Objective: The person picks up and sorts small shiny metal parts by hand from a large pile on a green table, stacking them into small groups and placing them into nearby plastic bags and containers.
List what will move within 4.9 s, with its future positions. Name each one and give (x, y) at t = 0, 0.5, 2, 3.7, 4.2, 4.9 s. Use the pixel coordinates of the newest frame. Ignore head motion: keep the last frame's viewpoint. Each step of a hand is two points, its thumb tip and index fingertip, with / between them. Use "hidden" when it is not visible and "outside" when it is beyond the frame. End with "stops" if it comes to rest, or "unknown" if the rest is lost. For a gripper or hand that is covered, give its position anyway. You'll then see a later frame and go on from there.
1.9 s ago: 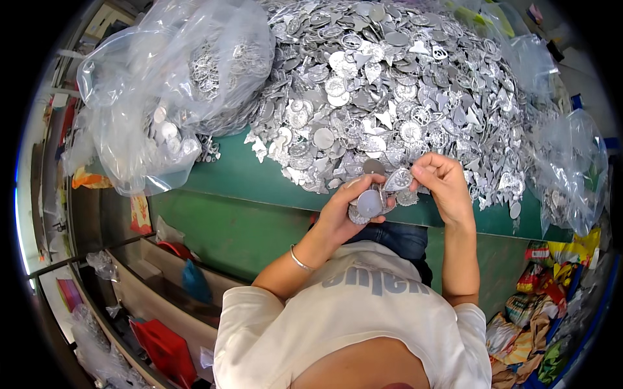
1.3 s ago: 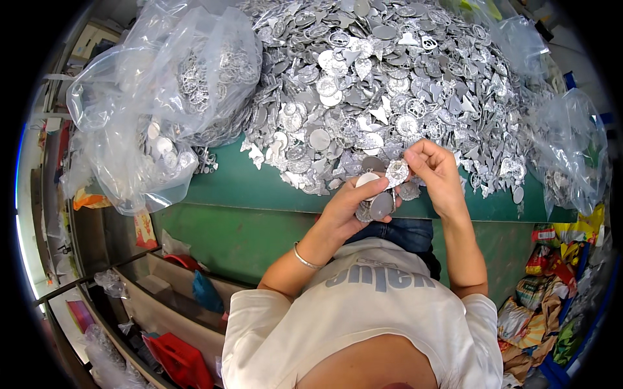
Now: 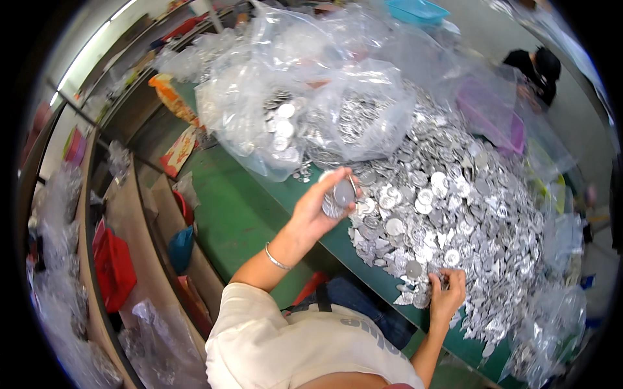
stack of round silver discs: (338, 196) (266, 110) hidden hidden hidden hidden
bunch of ornate silver pendants: (444, 282) (444, 281) (466, 316) (481, 323) (485, 334) (492, 342)
left hand: (338, 171)/(346, 172) (253, 92)/(257, 93) (414, 267)/(422, 256) (457, 299)/(473, 290) (459, 299)/(473, 289) (471, 303)/(485, 294)
right hand: (433, 275)/(444, 274) (435, 277)/(445, 274) (473, 307)/(467, 301) (481, 314)/(485, 308) (491, 325)/(490, 331) (511, 313)/(518, 305)

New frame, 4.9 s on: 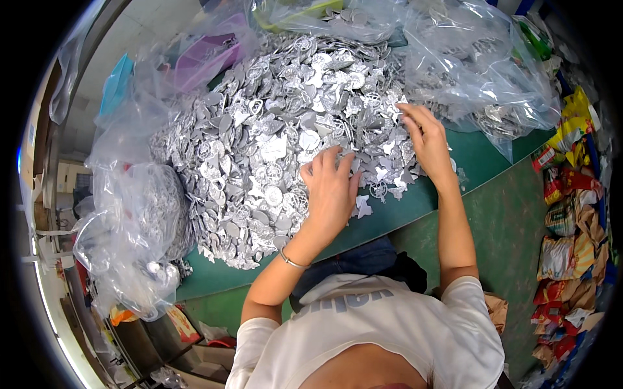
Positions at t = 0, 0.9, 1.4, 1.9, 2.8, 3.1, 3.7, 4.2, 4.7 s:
bunch of ornate silver pendants: (431, 164) (460, 154) (435, 143) (440, 148) (435, 170) (433, 170) (552, 121) (533, 110) (533, 110)
left hand: (355, 176)/(351, 155) (361, 178)/(359, 156) (402, 161)/(403, 140) (402, 158)/(402, 138) (423, 147)/(429, 133) (418, 156)/(417, 127) (336, 207)/(344, 197) (326, 214)/(335, 208) (326, 215)/(336, 211)
right hand: (406, 121)/(401, 108) (458, 126)/(444, 118) (425, 144)/(430, 138) (427, 149)/(432, 143) (441, 145)/(429, 141) (441, 143)/(429, 142) (561, 107)/(555, 101) (534, 90)/(529, 88) (535, 106)/(534, 89)

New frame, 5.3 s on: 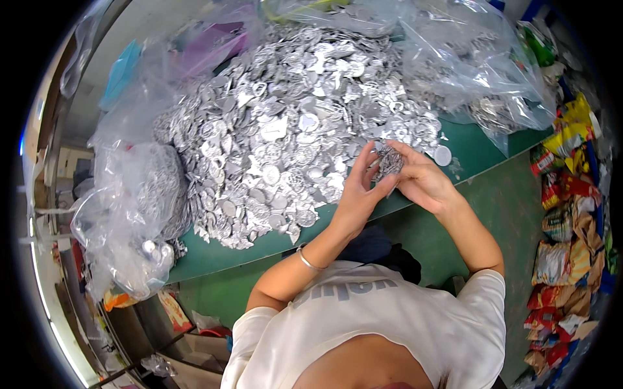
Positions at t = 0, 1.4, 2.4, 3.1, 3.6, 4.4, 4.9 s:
bunch of ornate silver pendants: (387, 164) (343, 167) (367, 179) (366, 178) (368, 178) (366, 179) (356, 160)
clear plastic bag: (331, 16) (331, 16) (253, 23) (263, 27) (273, 31) (251, 27) (315, 10)
left hand: (393, 180)/(372, 145) (334, 159)/(340, 148) (363, 184)/(369, 165) (361, 185)/(369, 166) (362, 185)/(370, 167) (360, 187)/(369, 169) (349, 164)/(354, 150)
right hand: (399, 176)/(384, 142) (370, 119)/(361, 119) outside (265, 14)/(268, 13) (275, 19)/(277, 15) outside (349, 163)/(345, 133)

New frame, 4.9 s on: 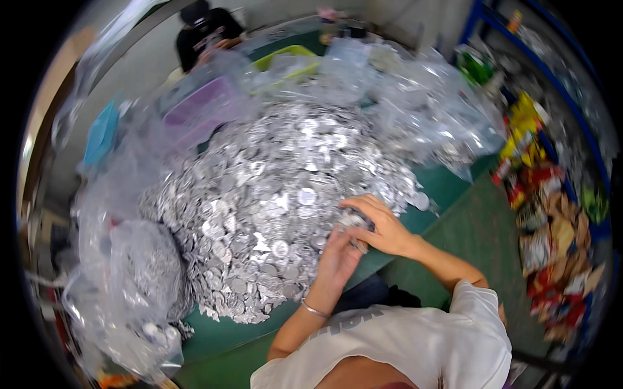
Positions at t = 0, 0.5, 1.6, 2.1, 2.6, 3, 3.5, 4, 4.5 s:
bunch of ornate silver pendants: (353, 224) (379, 227) hidden hidden hidden hidden hidden hidden hidden
left hand: (345, 228)/(346, 215) (385, 232)/(366, 209) (391, 229)/(391, 212) (366, 221)/(364, 206) (355, 245)/(352, 226) (362, 233)/(365, 217) (350, 217)/(352, 201) (346, 206)/(350, 195) (338, 240)/(346, 230)
right hand: (351, 228)/(343, 203) (379, 211)/(370, 200) (500, 112)/(498, 110) (476, 128)/(476, 122) (394, 204)/(395, 195) (384, 209)/(382, 195) (378, 227)/(378, 205) (357, 178)/(359, 171) (415, 175)/(408, 173)

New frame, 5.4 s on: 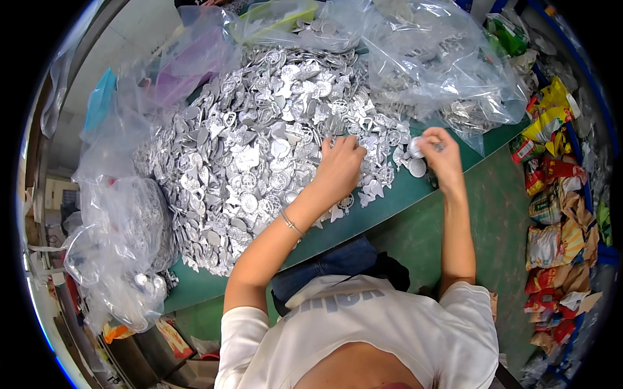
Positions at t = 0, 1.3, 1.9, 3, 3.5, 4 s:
handful of silver medallions: (421, 147) (427, 134) (426, 154) (382, 153) (340, 155) hidden
small silver charm: hidden (349, 144) (346, 165) hidden hidden hidden
left hand: (358, 159)/(364, 148) (347, 149)/(345, 123) (337, 171)/(346, 156) (308, 204)/(314, 183) (259, 201)/(246, 179) (261, 242)/(252, 229)
right hand: (420, 144)/(422, 138) (431, 122)/(416, 117) (429, 123)/(423, 141) (366, 157)/(369, 153) (324, 156)/(320, 156) (279, 222)/(273, 203)

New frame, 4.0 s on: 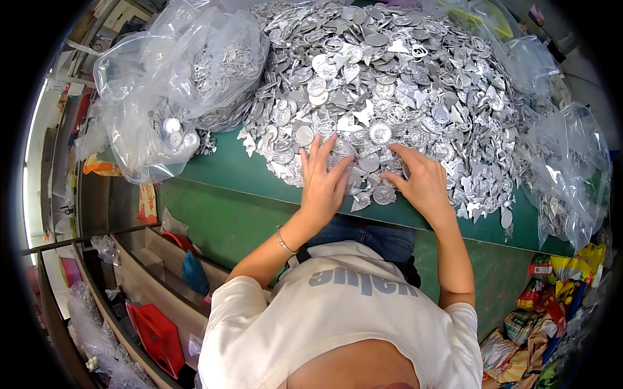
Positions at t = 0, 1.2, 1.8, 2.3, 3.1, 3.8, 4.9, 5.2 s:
handful of silver medallions: hidden hidden hidden (394, 138) (373, 129) (352, 122) (320, 114) (308, 131)
stack of round silver discs: hidden (322, 171) (302, 168) (317, 185) (290, 180) (265, 177) (251, 166) (271, 165)
left hand: (347, 175)/(352, 157) (337, 168)/(329, 160) (309, 165)/(313, 152) (335, 187)/(333, 169) (357, 186)/(352, 175) (261, 157)/(269, 153) (242, 154)/(248, 154) (281, 161)/(274, 147)
right hand: (387, 172)/(394, 151) (366, 159)/(365, 154) (357, 158)/(362, 151) (394, 136)/(399, 137) (331, 154)/(324, 149) (344, 99)/(345, 102) (310, 98)/(308, 101) (293, 139)/(294, 137)

